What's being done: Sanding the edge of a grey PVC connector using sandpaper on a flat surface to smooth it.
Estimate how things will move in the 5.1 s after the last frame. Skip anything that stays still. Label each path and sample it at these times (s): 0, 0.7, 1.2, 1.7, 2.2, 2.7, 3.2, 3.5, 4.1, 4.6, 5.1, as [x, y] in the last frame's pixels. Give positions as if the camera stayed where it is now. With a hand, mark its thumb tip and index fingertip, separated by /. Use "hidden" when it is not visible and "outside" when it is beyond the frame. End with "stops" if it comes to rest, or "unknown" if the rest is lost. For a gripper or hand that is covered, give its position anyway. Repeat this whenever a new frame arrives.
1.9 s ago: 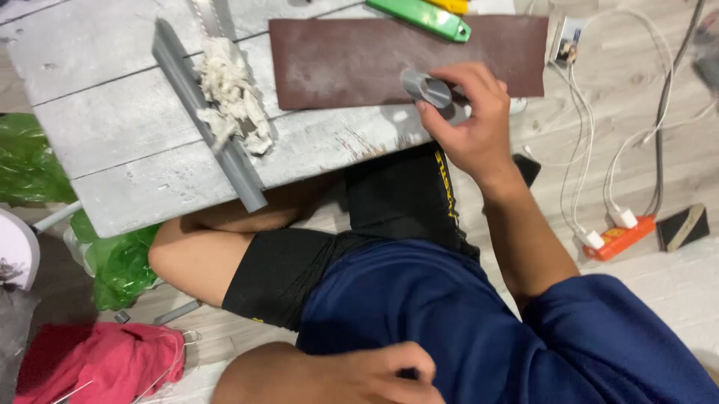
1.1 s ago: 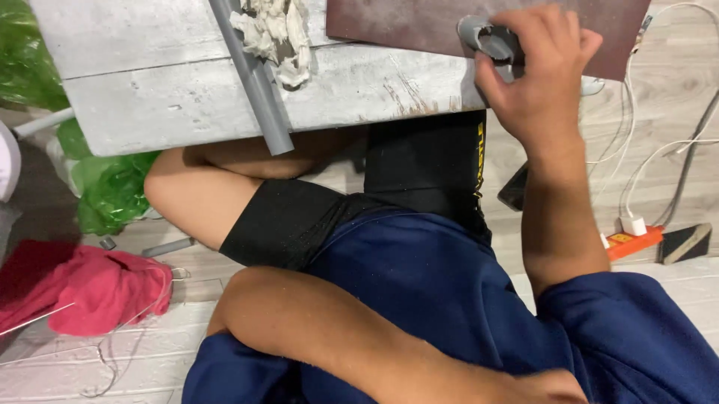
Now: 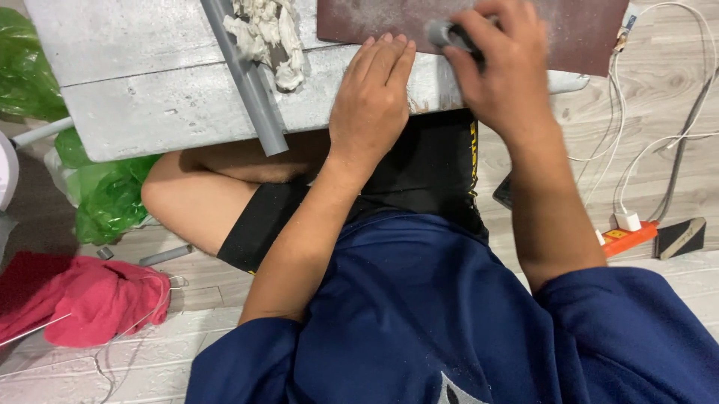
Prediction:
short grey PVC connector: [454, 37] [485, 45] [484, 42] [452, 31] [431, 29] [444, 34] [468, 38] [442, 26] [497, 49] [499, 53] [506, 45]
right hand: [452, 47]/[455, 24] [478, 56]/[481, 30] [471, 49]/[473, 25] [447, 42]/[450, 21] [435, 40]/[439, 14] [444, 46]/[446, 20] [462, 51]/[463, 24] [445, 39]/[445, 13] [486, 57]/[486, 31] [490, 63]/[490, 38] [497, 54]/[496, 30]

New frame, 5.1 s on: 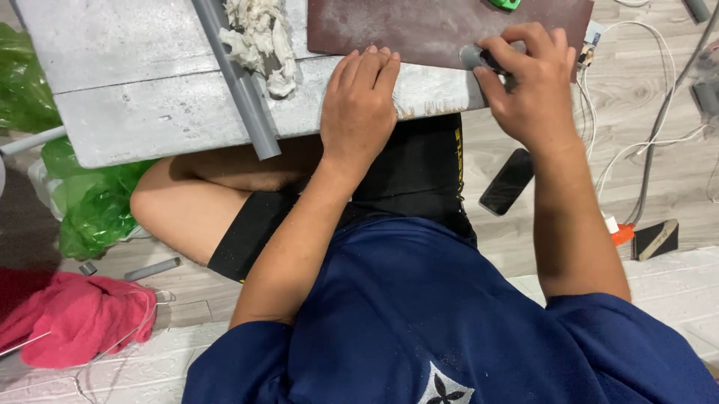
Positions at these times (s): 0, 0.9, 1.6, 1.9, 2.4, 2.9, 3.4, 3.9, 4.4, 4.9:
short grey PVC connector: [483, 57] [484, 57] [432, 52] [513, 60] [484, 114] [478, 107] [453, 61] [448, 60] [458, 50] [459, 45]
right hand: [476, 66]/[474, 43] [470, 66]/[469, 44] [431, 65]/[430, 42] [507, 67]/[510, 45] [504, 112]/[468, 107] [495, 104]/[470, 105] [451, 72]/[456, 47] [444, 70]/[450, 46] [466, 35]/[465, 29] [453, 58]/[464, 29]

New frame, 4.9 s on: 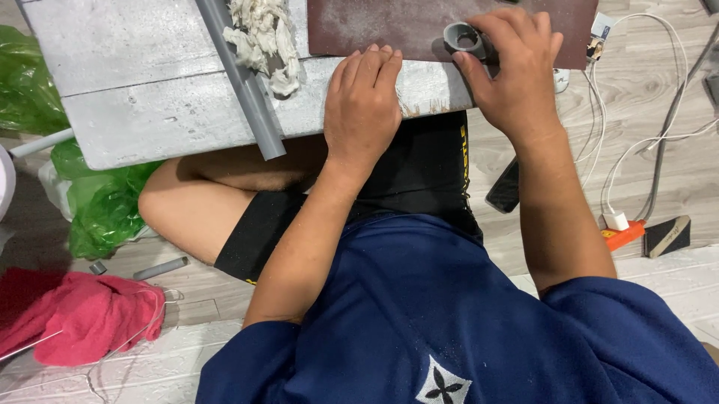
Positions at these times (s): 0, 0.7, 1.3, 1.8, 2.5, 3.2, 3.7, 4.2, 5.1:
short grey PVC connector: [464, 40] [442, 51] [468, 51] [480, 54] [481, 85] [461, 92] [453, 86] [438, 84] [439, 84]
left hand: [379, 70]/[397, 54] [382, 69]/[398, 54] [379, 71]/[397, 53] [381, 70]/[397, 53] [380, 70]/[398, 53] [383, 67]/[399, 54] [401, 69]/[409, 55] [395, 72]/[410, 73] [400, 68]/[402, 70]
right hand: [458, 54]/[469, 24] [436, 59]/[445, 35] [464, 62]/[476, 37] [473, 61]/[493, 44] [484, 87]/[473, 74] [464, 73]/[454, 80] [457, 76]/[449, 76] [439, 79]/[437, 74] [445, 82]/[441, 73]

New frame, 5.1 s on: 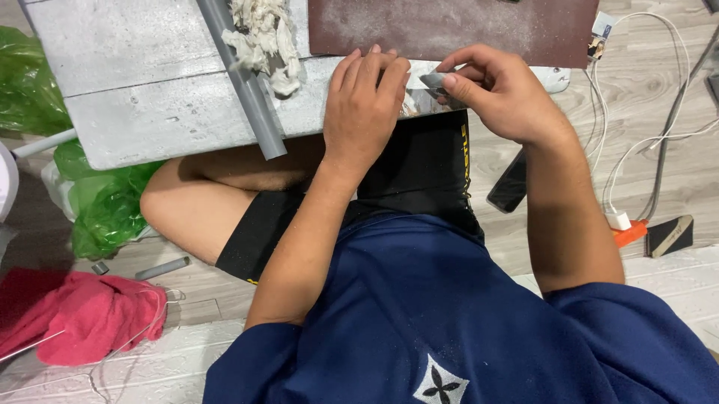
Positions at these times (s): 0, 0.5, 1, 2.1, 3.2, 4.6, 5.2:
left hand: [400, 67]/[401, 68] [403, 74]/[410, 73] [396, 77]/[407, 79] [388, 74]/[390, 65] [391, 73]/[415, 79] [363, 78]/[388, 39] [365, 75]/[389, 55]
right hand: [444, 80]/[441, 72] [443, 80]/[439, 73] [441, 83]/[438, 74] [441, 90]/[436, 87] [436, 90]/[432, 89] [442, 92]/[436, 70] [433, 103]/[431, 80]

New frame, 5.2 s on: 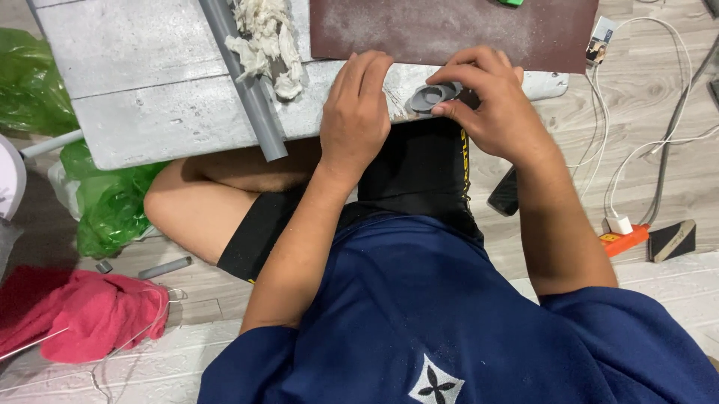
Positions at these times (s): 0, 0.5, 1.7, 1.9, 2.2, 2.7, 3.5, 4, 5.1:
short grey PVC connector: [434, 98] [440, 88] [433, 85] [431, 83] [448, 76] [437, 51] [436, 54] [434, 55] [417, 49]
right hand: [433, 106]/[430, 84] [434, 104]/[440, 76] [444, 115]/[417, 86] [422, 112]/[420, 92] [441, 87]/[439, 60] [444, 67]/[437, 41] [435, 66]/[433, 43] [433, 67]/[432, 44] [415, 59]/[413, 40]

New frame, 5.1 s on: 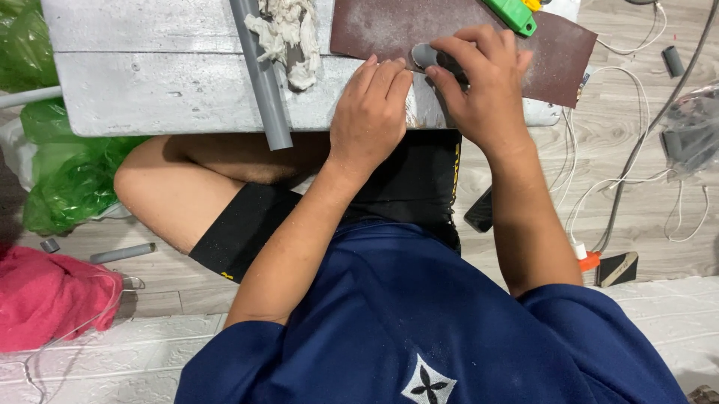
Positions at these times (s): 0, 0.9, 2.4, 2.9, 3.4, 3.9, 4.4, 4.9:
short grey PVC connector: [434, 57] [471, 83] [533, 70] [491, 65] [456, 71] [460, 74] [464, 77] [449, 72]
left hand: [393, 80]/[407, 75] [399, 64]/[403, 78] [399, 64]/[403, 79] [398, 66]/[403, 77] [398, 66]/[403, 80] [383, 77]/[405, 73] stops
right hand: [430, 67]/[431, 48] [466, 88]/[469, 77] [527, 68]/[534, 55] [478, 70]/[492, 52] [447, 76]/[456, 59] [450, 80]/[463, 58] [454, 80]/[461, 65] [440, 76]/[446, 62]

